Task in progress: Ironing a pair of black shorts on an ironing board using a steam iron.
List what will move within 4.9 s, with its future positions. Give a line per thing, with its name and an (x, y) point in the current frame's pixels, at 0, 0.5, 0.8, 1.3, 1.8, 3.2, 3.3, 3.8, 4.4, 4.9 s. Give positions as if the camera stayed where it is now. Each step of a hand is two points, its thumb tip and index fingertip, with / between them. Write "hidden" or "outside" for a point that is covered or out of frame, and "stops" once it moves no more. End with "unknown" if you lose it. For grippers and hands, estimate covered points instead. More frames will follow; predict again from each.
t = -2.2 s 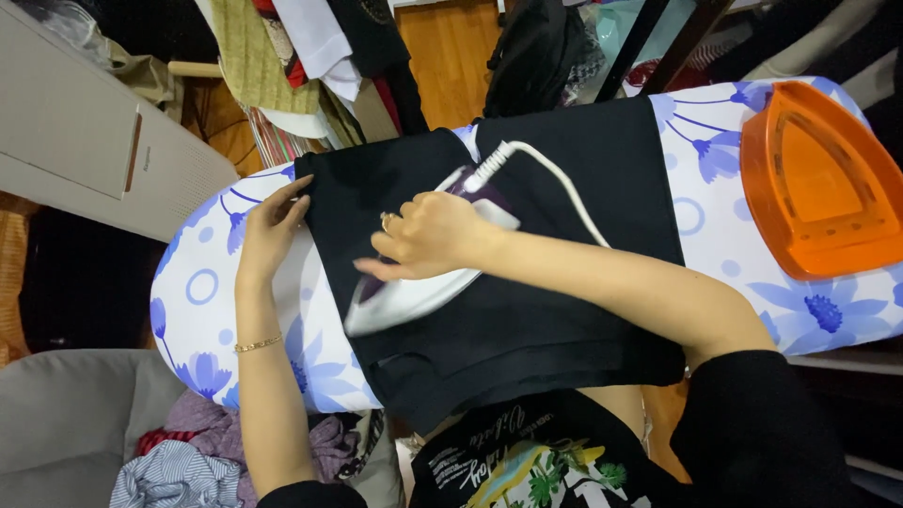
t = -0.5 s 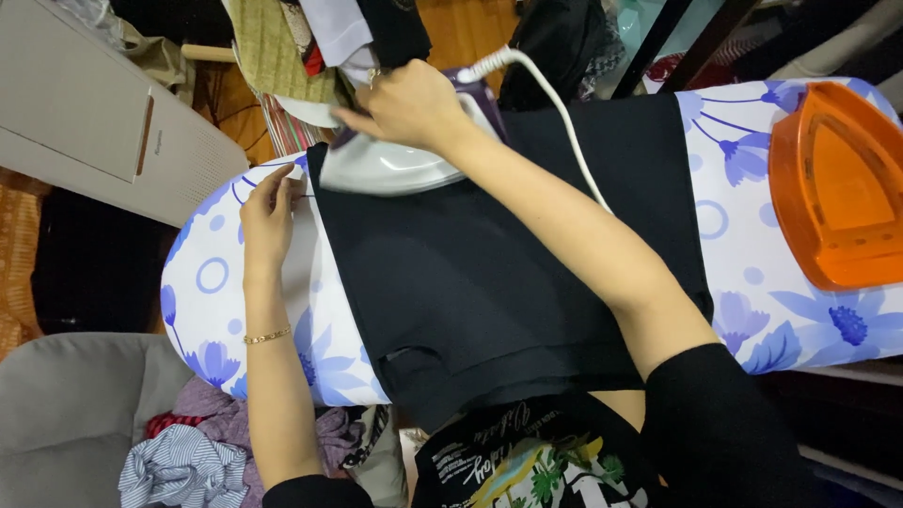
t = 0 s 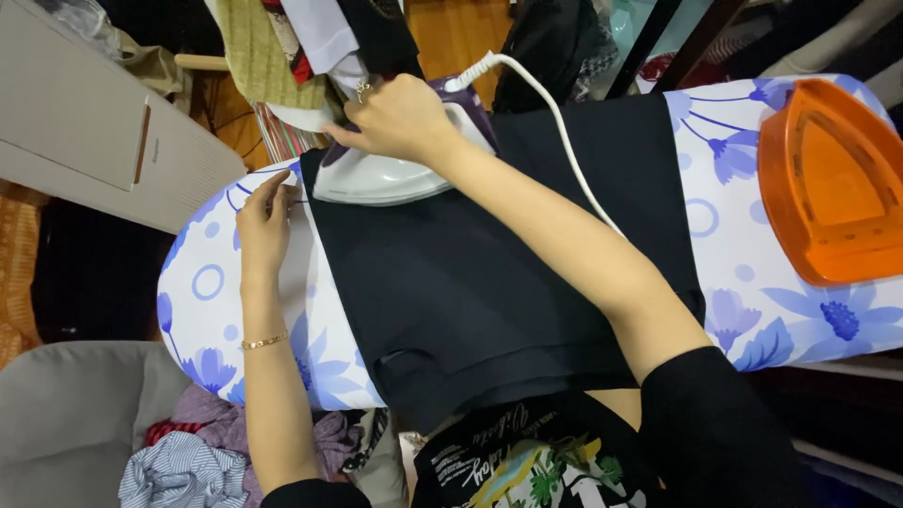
white and purple steam iron: (406, 152) (411, 174) (427, 216) (448, 274) (496, 320) (625, 170) (630, 177) (627, 205) (607, 110) (618, 157)
left hand: (279, 190)/(290, 172) (291, 189)/(294, 175) (324, 200)/(302, 177) (325, 205)/(302, 178) (322, 203)/(303, 176) (535, 331)/(554, 278) (585, 391)/(620, 338) (593, 409)/(669, 386) (601, 384)/(674, 383) (599, 386)/(670, 388)
right hand: (326, 130)/(377, 122) (333, 155)/(379, 151) (349, 213)/(388, 195) (375, 289)/(412, 265) (424, 334)/(471, 312) (584, 150)/(637, 144) (588, 177)/(642, 163) (593, 192)/(639, 188) (577, 28)/(612, 61) (592, 99)/(644, 119)

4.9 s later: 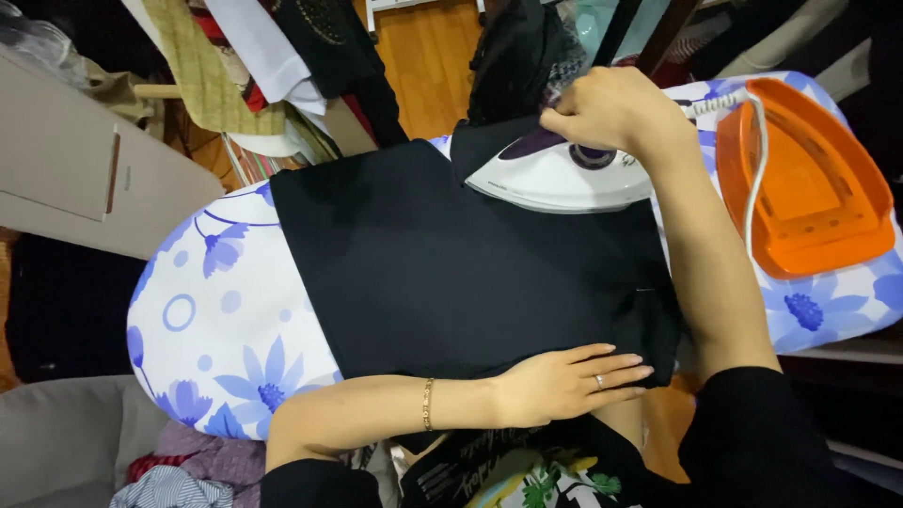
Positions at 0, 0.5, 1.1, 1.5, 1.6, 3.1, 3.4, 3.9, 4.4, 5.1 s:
white and purple steam iron: (578, 164) (572, 133) (574, 174) (574, 137) (571, 146) (572, 168) (592, 231) (582, 208) (582, 197) (584, 205)
left hand: (576, 390)/(643, 388) (576, 391)/(641, 390) (582, 390)/(640, 389) (584, 388)/(644, 396) (586, 387)/(644, 400) (590, 403)/(628, 411) (587, 404)/(627, 411) stops
right hand: (548, 109)/(600, 125) (531, 65)/(577, 102) (539, 109)/(592, 139) (534, 64)/(584, 109) (526, 82)/(576, 120) (523, 112)/(576, 146) (537, 201)/(594, 214) (532, 167)/(584, 188) (532, 152)/(580, 176) (532, 161)/(585, 180)

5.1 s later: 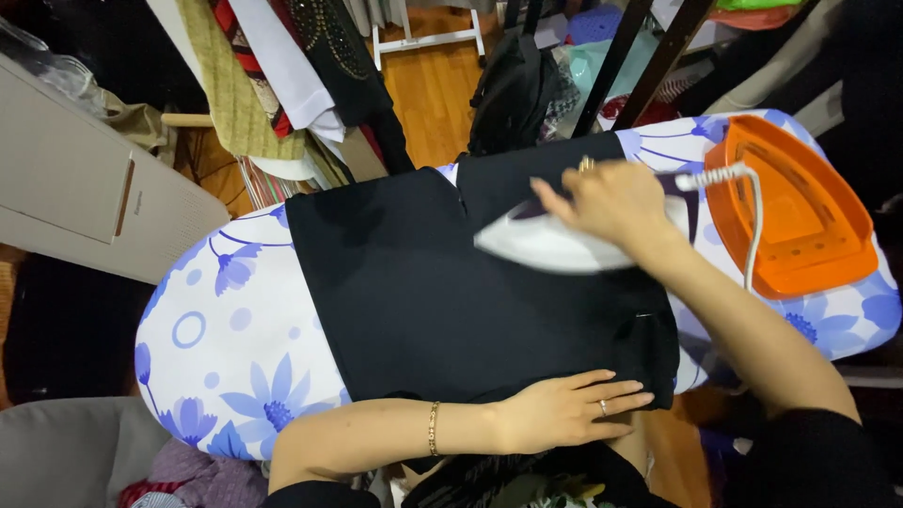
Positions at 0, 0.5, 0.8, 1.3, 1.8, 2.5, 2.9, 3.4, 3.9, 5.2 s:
white and purple steam iron: (586, 227) (573, 190) (588, 231) (595, 259) (571, 169) (594, 268) (583, 186) (583, 206) (594, 257) (597, 280)
left hand: (590, 424)/(628, 427) (592, 426)/(621, 429) (592, 426)/(618, 427) (595, 427)/(616, 429) (604, 431)/(608, 429) (597, 426)/(609, 428) (594, 424)/(613, 429) (590, 423)/(610, 427) (590, 426)/(609, 429) (601, 442)/(614, 441)
right hand: (536, 185)/(586, 204) (516, 150)/(576, 170) (525, 208)/(586, 212) (542, 235)/(596, 246) (526, 104)/(574, 142) (541, 258)/(600, 264) (532, 133)/(587, 164) (527, 164)/(581, 185) (538, 232)/(596, 245) (551, 301)/(602, 286)

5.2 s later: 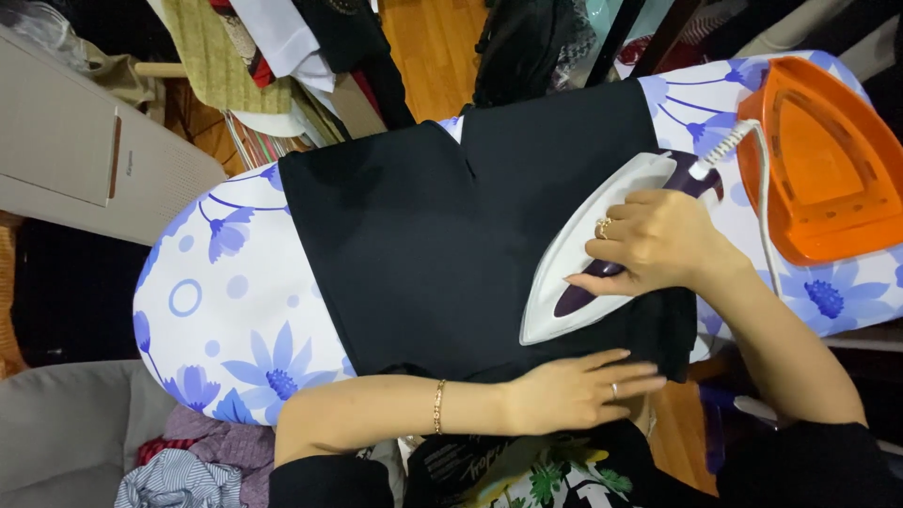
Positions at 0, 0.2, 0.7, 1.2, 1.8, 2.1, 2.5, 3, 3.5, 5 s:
white and purple steam iron: (614, 248) (602, 240) (532, 252) (469, 265) (424, 245) (397, 202) (388, 150) (384, 144) (383, 161) (427, 292)
left hand: (608, 409)/(622, 409) (603, 420)/(625, 418) (605, 421)/(615, 414) (609, 419)/(616, 414) (605, 415)/(606, 412) (607, 418)/(614, 416) (609, 415)/(622, 418) (601, 431)/(628, 424) (213, 147)/(233, 165) (293, 182)/(294, 168)
right hand: (562, 270)/(618, 254) (544, 211)/(601, 229) (466, 235)/(521, 240) (383, 272)/(447, 261) (328, 247)/(389, 237) (310, 213)/(362, 190) (298, 125)/(358, 133) (292, 114)/(351, 125) (292, 137)/(350, 146) (341, 322)/(387, 290)

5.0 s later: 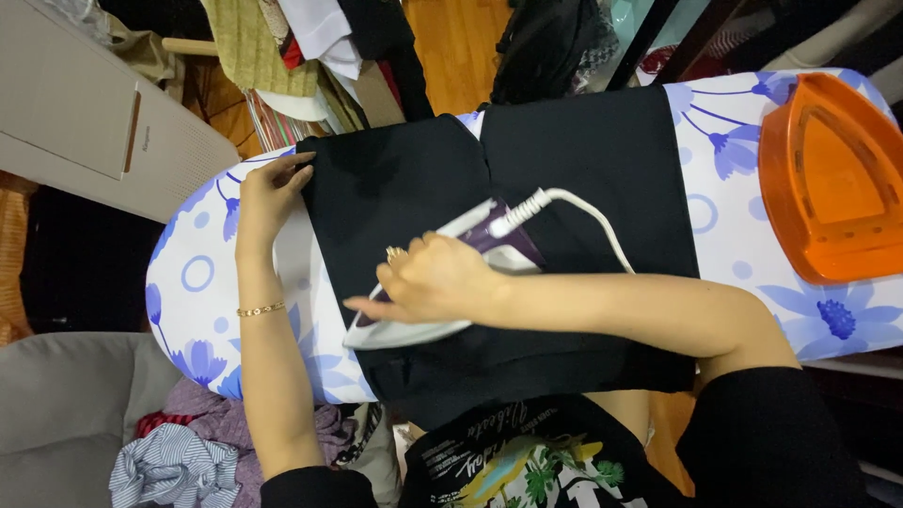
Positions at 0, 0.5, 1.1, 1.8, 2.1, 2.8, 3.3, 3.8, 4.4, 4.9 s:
white and purple steam iron: (443, 282) (430, 232) (465, 278) (547, 246) (577, 288) (624, 163) (635, 243) (620, 130) (614, 133) (636, 247)
left hand: (313, 166)/(315, 152) (311, 167)/(315, 151) (310, 167)/(315, 152) (338, 200)/(312, 162) (343, 215)/(312, 166) (341, 210)/(311, 157) (341, 212)/(311, 160) (341, 212)/(312, 158) (342, 211)/(312, 158) (342, 218)/(310, 168)
right hand: (356, 306)/(403, 278) (341, 233)/(388, 216) (380, 295)/(427, 266) (480, 252)/(522, 230) (500, 324)/(551, 297) (564, 130)/(633, 145) (572, 251)/(637, 241) (570, 56)/(624, 98) (565, 68)/(618, 97) (585, 253)/(611, 238)

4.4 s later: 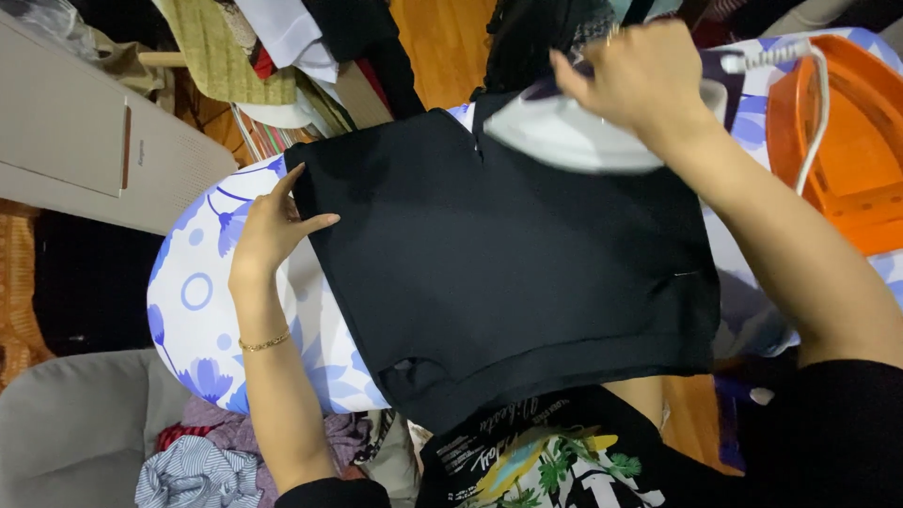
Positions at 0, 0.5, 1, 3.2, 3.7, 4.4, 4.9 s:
white and purple steam iron: (610, 120) (638, 241) (618, 140) hidden hidden (900, 174) (900, 174)
black shorts: (504, 247) (504, 247) (504, 247) (504, 247) (504, 247) (504, 247) (497, 274)
left hand: (336, 219)/(302, 167) (338, 225)/(301, 176) (334, 218)/(302, 167) (340, 220)/(307, 176) (337, 222)/(304, 180) (392, 367)/(352, 300) (408, 440)/(406, 398)
right hand: (555, 54)/(613, 80) (586, 248)/(613, 231) (564, 92)/(616, 107) unknown

